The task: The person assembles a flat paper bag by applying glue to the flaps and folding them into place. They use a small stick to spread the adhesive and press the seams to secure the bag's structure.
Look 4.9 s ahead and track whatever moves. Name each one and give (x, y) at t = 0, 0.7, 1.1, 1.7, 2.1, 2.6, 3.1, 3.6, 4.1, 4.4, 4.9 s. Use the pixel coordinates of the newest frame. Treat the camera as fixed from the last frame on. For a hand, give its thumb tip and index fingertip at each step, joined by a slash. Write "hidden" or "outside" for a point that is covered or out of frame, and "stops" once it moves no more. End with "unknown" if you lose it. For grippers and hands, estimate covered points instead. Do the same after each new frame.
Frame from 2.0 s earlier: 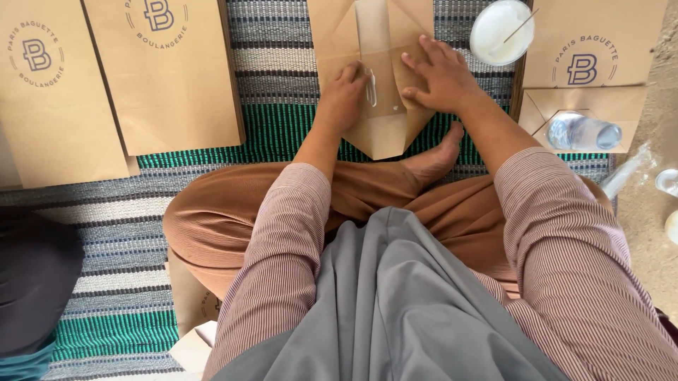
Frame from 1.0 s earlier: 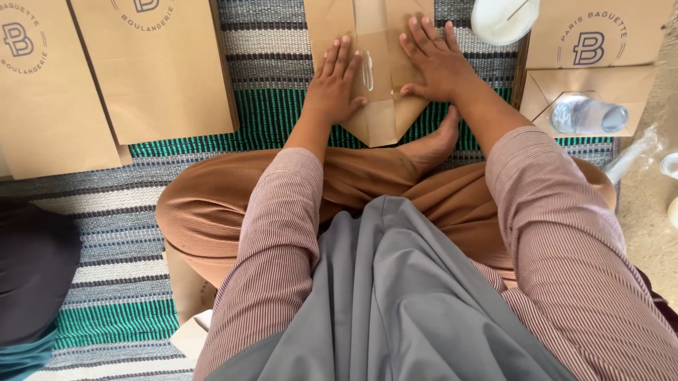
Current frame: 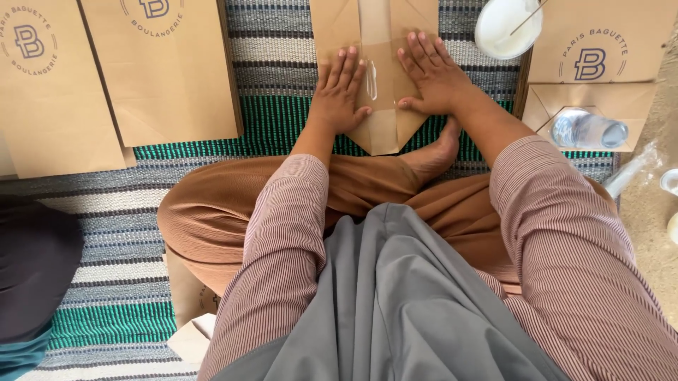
brown paper bag with folded bottom flaps: (377, 68) (375, 66) (377, 65) (377, 63) (376, 62) (376, 42) (376, 39) (376, 47) (376, 48) (377, 47) (379, 42)
thin wooden glue stick: (528, 19) (528, 19) (528, 19) (528, 19) (528, 19) (524, 22) (521, 25) (506, 16) (524, 3) outside (336, 19)
left hand: (373, 108)/(363, 60) (367, 113)/(357, 49) (365, 114)/(358, 52) (365, 114)/(357, 50) (366, 115)/(359, 51) (367, 116)/(358, 50) (365, 113)/(358, 47) (367, 117)/(358, 51) (350, 96)/(392, 58) (392, 85)/(385, 49) (356, 111)/(387, 67)
right hand: (399, 105)/(399, 49) (396, 110)/(394, 42) (390, 112)/(396, 46) (389, 111)/(393, 50) (389, 113)/(392, 52) (489, 11)/outside (515, 20)/(523, 15) (510, 8)/(516, 8) outside outside (350, 3)/(355, 2)

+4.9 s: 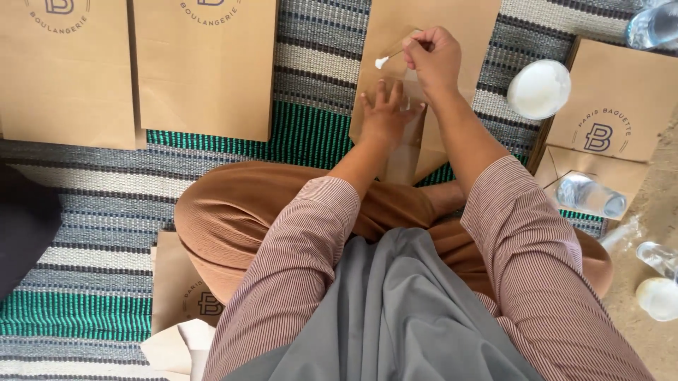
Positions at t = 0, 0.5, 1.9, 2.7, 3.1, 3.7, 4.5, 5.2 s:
thin wooden glue stick: (395, 54) (387, 58) (412, 38) (429, 35) (450, 41) (437, 35) (551, 82) (516, 70)
right hand: (405, 40)/(411, 41) (398, 45)/(402, 48) (423, 28)/(427, 32) (444, 28)/(446, 33) (467, 35)/(469, 42) (456, 28)/(456, 32) (563, 74)/(567, 78) (533, 62)/(543, 64)

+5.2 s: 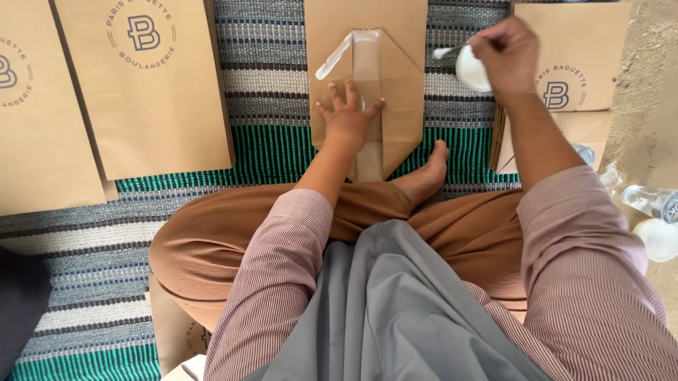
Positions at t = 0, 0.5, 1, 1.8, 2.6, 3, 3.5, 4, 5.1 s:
brown paper bag with folded bottom flaps: (367, 80) (368, 81) (366, 78) (366, 80) (366, 80) (367, 80) (366, 69) (368, 76) (376, 92)
thin wooden glue stick: (454, 49) (421, 65) (388, 34) (424, 69) (391, 38) (421, 67) (517, 54) (503, 57) (339, 132)
left hand: (354, 134)/(383, 100) (355, 134)/(382, 100) (352, 136)/(381, 100) (352, 138)/(382, 100) (354, 136)/(381, 101) (351, 136)/(383, 100) (354, 116)/(383, 81) (362, 123)/(368, 80) (341, 120)/(354, 79)
right hand: (470, 37)/(479, 38) (425, 57)/(428, 57) (395, 24)/(394, 27) (429, 61)/(431, 62) (397, 28)/(397, 33) (423, 59)/(426, 65) (532, 47)/(542, 45) (519, 47)/(520, 49) (339, 128)/(346, 130)

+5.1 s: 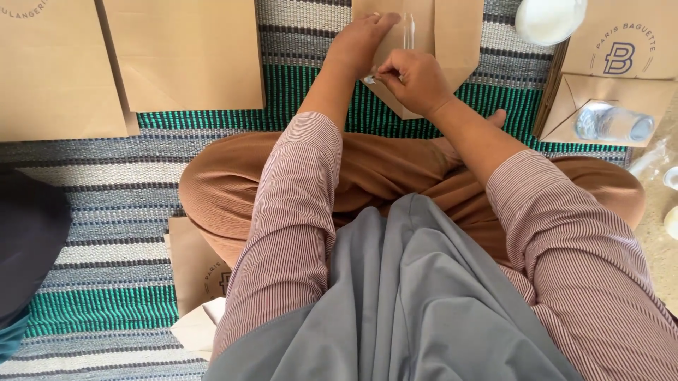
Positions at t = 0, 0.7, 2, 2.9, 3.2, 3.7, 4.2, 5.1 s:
thin wooden glue stick: (376, 76) (399, 94) (412, 109) (418, 109) (437, 106) (555, 13) (516, 42) (450, 90)
left hand: (374, 68)/(395, 19) (363, 58)/(393, 19) (372, 58)/(396, 31) (384, 81)/(397, 34) (384, 80)/(401, 35) (387, 73)/(429, 49) (403, 87)/(437, 55) (409, 78)/(432, 55)
right hand: (377, 72)/(384, 74) (399, 90)/(405, 92) (417, 107)/(419, 109) (423, 102)/(431, 111) (450, 96)/(455, 105) (562, 13)/(555, 20) unknown

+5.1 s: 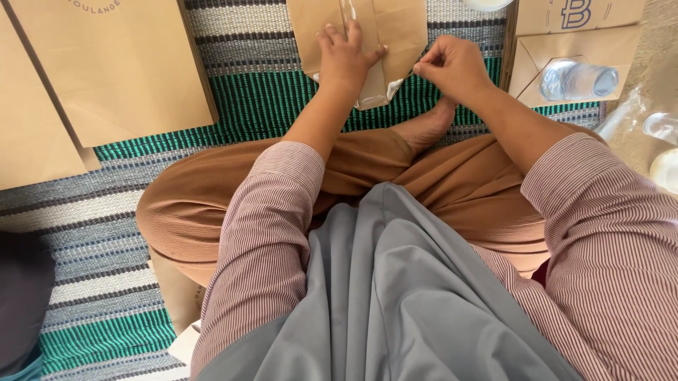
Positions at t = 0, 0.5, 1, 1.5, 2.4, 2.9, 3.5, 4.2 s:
brown paper bag with folded bottom flaps: (359, 36) (359, 32) (360, 31) (358, 22) outside outside stops
thin wooden glue stick: (406, 77) (435, 41) (402, 82) (442, 53) outside stops
left hand: (366, 70)/(385, 43) (361, 74)/(385, 44) (365, 72)/(386, 45) (358, 72)/(385, 42) (343, 81)/(338, 22) (327, 46)/(336, 28) (327, 42)/(334, 24) (301, 20)/outside
right hand: (415, 65)/(425, 69) (448, 27)/(458, 32) (410, 73)/(419, 76) outside outside outside outside outside

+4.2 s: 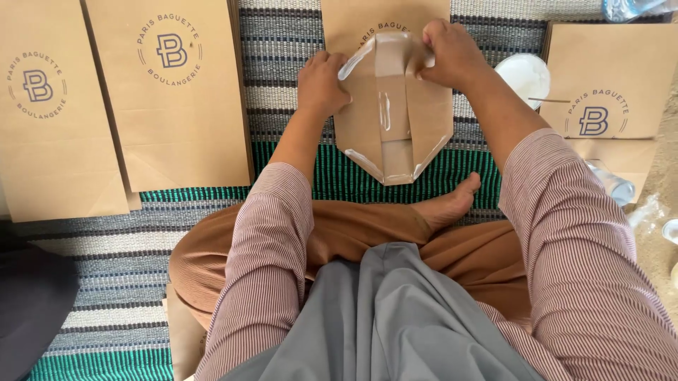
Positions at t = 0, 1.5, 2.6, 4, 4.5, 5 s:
left hand: (339, 94)/(344, 63) (358, 94)/(362, 85) (388, 109)/(370, 78) (356, 92)/(361, 94) (368, 104)/(363, 83) (378, 114)/(363, 85)
right hand: (421, 77)/(429, 47) (423, 104)/(412, 69) (385, 122)/(415, 72) (413, 84)/(415, 65) (399, 101)/(415, 66) (387, 111)/(414, 66)

